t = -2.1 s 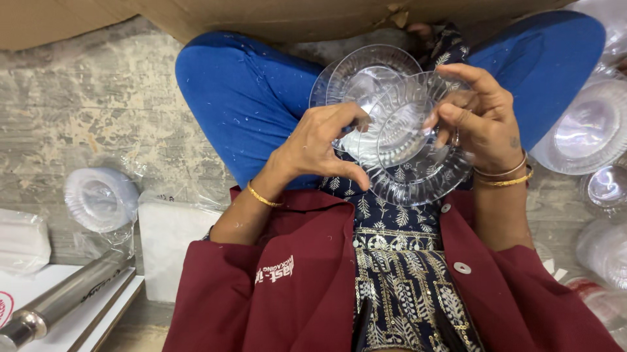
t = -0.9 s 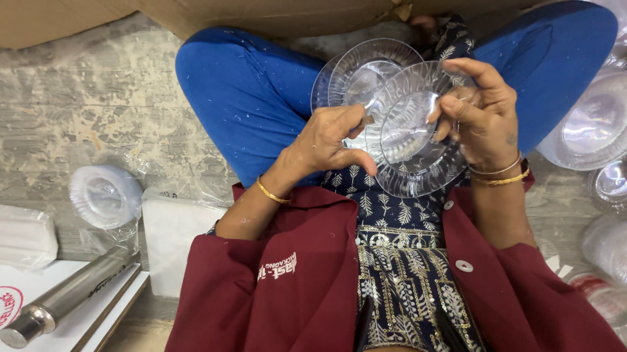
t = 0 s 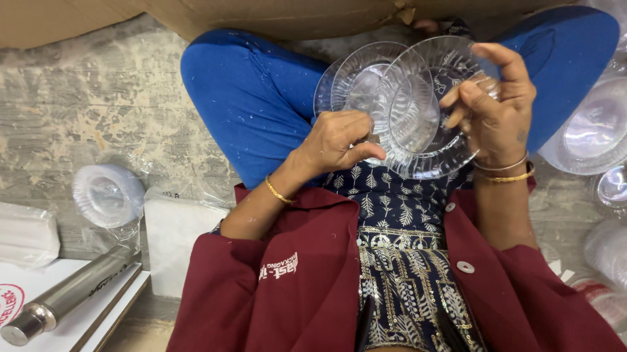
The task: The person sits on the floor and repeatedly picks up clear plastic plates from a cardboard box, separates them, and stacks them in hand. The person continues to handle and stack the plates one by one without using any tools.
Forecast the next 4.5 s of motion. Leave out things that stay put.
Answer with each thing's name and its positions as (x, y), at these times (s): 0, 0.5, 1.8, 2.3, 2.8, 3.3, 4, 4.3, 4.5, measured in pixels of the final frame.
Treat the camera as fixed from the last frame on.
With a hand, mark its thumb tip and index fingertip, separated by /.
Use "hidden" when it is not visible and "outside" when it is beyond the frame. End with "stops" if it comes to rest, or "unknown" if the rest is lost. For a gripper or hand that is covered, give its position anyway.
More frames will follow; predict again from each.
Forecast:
clear plastic plate: (436, 108) (422, 121) (420, 141) (428, 135) (430, 127) (421, 149) (428, 137) (424, 149) (422, 148)
small blue-handled blade: (374, 137) (359, 112) (369, 114) (369, 133) (371, 134) (369, 114) (368, 141) (371, 123) (372, 125)
left hand: (382, 165)/(358, 139) (378, 183)/(362, 112) (370, 182)/(354, 124) (376, 166)/(354, 135) (376, 150)/(353, 134) (368, 187)/(362, 120) (379, 168)/(353, 143) (371, 183)/(363, 129) (373, 180)/(356, 136)
right hand: (460, 85)/(471, 54) (449, 94)/(455, 62) (441, 108)/(439, 76) (452, 105)/(455, 75) (454, 99)/(456, 69) (442, 116)/(437, 86) (453, 109)/(453, 81) (444, 118)/(440, 89) (446, 113)/(445, 88)

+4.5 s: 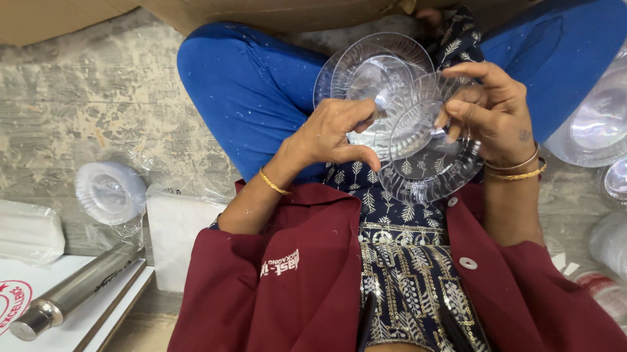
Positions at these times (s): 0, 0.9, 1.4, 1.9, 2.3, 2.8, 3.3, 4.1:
clear plastic plate: (429, 138) (428, 152) (430, 149) (440, 137) (432, 140) (435, 132) (419, 129) (482, 75)
small blue-handled blade: (376, 114) (381, 119) (379, 113) (378, 128) (379, 120) (373, 107) (349, 109) hidden
left hand: (378, 172)/(359, 126) (373, 191)/(362, 131) (375, 185)/(372, 120) (383, 171)/(361, 134) (382, 171)/(360, 133) (379, 165)/(369, 114) (371, 126)/(364, 108) (310, 79)/(306, 64)
right hand: (454, 101)/(453, 74) (445, 115)/(438, 88) (448, 112)/(440, 83) (461, 102)/(459, 73) (455, 102)/(452, 73) (457, 98)/(456, 69) (444, 100)/(440, 67) (535, 72)/(551, 48)

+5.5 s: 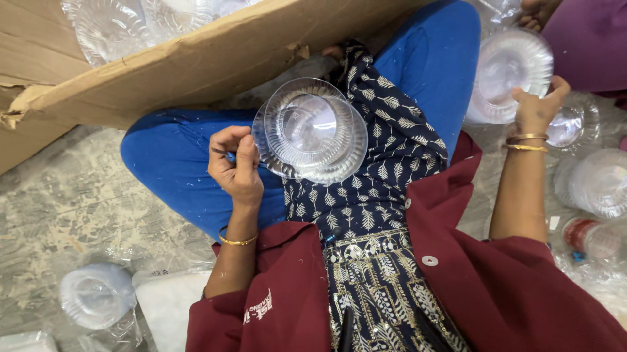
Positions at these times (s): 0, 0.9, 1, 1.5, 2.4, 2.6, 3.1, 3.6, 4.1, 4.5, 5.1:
clear plastic plate: (509, 76) (494, 81) stops
clear plastic plate: (311, 125) (291, 134) (288, 135) (307, 103) (347, 85) (332, 90) (327, 98) (320, 98) (320, 96) (314, 98) (334, 111)
clear plastic plate: hidden hidden hidden (310, 104) (287, 113) (287, 112) (288, 121) (310, 111) (302, 112) (300, 116) (274, 127)
small blue-handled blade: hidden hidden hidden hidden (226, 156) (226, 156) (227, 160) (233, 158) (239, 155) (235, 155) (218, 165)
left hand: (248, 136)/(244, 131) (216, 154)/(211, 151) (218, 153)/(213, 149) (238, 139)/(219, 122) (244, 134)/(246, 120) (244, 134)/(246, 119) (246, 139)/(246, 123) (245, 135)/(251, 117) (258, 137)/(257, 119) (253, 135)/(250, 117) (233, 139)/(227, 124)
right hand: (517, 76)/(570, 49) (323, 107)/(320, 89) (317, 115)/(321, 92) (346, 79)/(354, 62) (387, 60)/(402, 50) (379, 64)/(394, 57) (363, 77)/(378, 74) (367, 70)/(378, 65) (362, 78)/(375, 71) (363, 74)/(364, 76) (388, 68)/(386, 79)

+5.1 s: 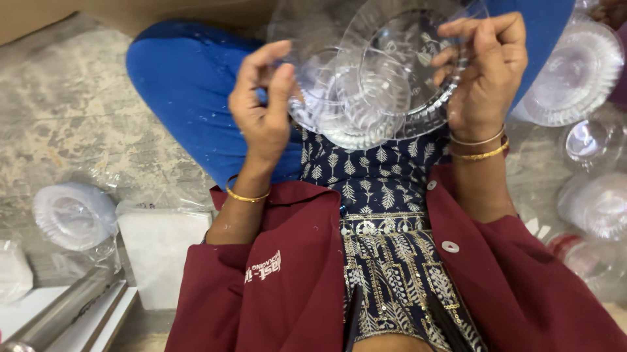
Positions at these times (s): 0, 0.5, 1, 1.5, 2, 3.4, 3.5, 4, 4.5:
clear plastic plate: (411, 63) (483, 63) (571, 93) (550, 84) stops
clear plastic plate: (338, 65) (313, 48) (328, 54) (337, 61) (409, 95) (400, 123) stops
small blue-handled blade: (262, 96) (230, 93) (250, 97) (255, 101) (343, 128) (343, 110) (343, 110) (344, 119) (351, 117)
left hand: (286, 68)/(283, 47) (262, 70)/(261, 59) (281, 77)/(277, 64) (285, 83)/(284, 73) (367, 111)/(365, 89) (356, 177)/(338, 110) (358, 178)/(338, 115) (355, 176)/(339, 122) (358, 173)/(335, 125)
right hand: (490, 22)/(479, 38) (567, 54)/(556, 42) (621, 77)/outside (557, 85)/outside (459, 91)/(471, 55) (426, 94)/(429, 59) (424, 94)/(427, 59) (429, 97)/(432, 63) (422, 99)/(423, 64)

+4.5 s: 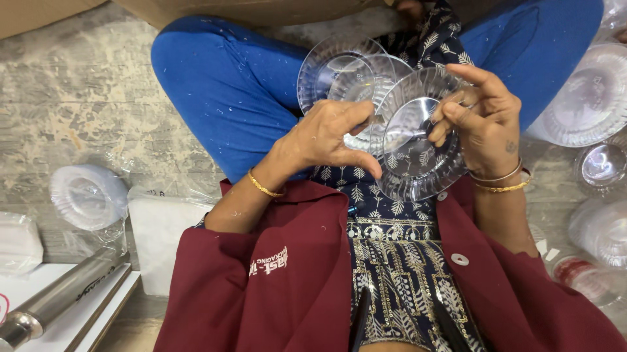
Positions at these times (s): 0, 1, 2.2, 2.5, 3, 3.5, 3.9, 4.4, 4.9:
clear plastic plate: (425, 134) (424, 125) (422, 135) (414, 150) (412, 153) (410, 154) (404, 156) (407, 151) (409, 140)
small blue-handled blade: (372, 119) (365, 113) (366, 147) (360, 121) (363, 132) (349, 140) (351, 138) (352, 130) (343, 132)
left hand: (375, 178)/(354, 127) (377, 183)/(363, 119) (373, 178)/(357, 143) (364, 193)/(361, 118) (366, 192)/(352, 137) (360, 184)/(347, 142) (358, 180)/(337, 148) (356, 188)/(346, 131) (360, 178)/(345, 134)
right hand: (448, 106)/(451, 69) (451, 96)/(458, 65) (447, 106)/(453, 74) (439, 118)/(437, 84) (431, 120)/(431, 88) (438, 123)/(440, 90) (429, 123)/(431, 91) (432, 119)/(434, 90) (440, 110)/(446, 81)

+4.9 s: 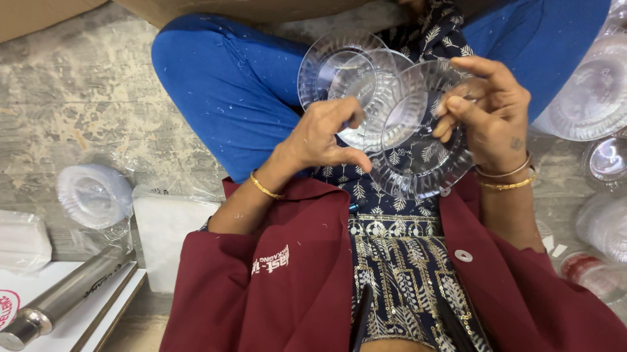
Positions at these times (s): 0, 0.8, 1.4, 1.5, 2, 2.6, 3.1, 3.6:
clear plastic plate: (419, 130) (419, 142) (414, 151) (423, 138) (413, 151) (417, 149) (420, 148) (391, 75)
small blue-handled blade: (351, 122) (353, 119) (363, 134) (369, 142) (364, 123) (366, 120) (363, 124) (310, 97)
left hand: (369, 170)/(353, 125) (362, 181)/(359, 117) (366, 181)/(349, 140) (372, 173)/(351, 146) (363, 185)/(354, 133) (366, 181)/(352, 129) (367, 179)/(363, 124) (334, 86)/(334, 67)
right hand: (452, 99)/(458, 68) (448, 109)/(447, 76) (441, 114)/(438, 82) (448, 107)/(449, 76) (434, 117)/(431, 85) (441, 115)/(436, 83) (443, 114)/(437, 82) (436, 106)/(456, 44)

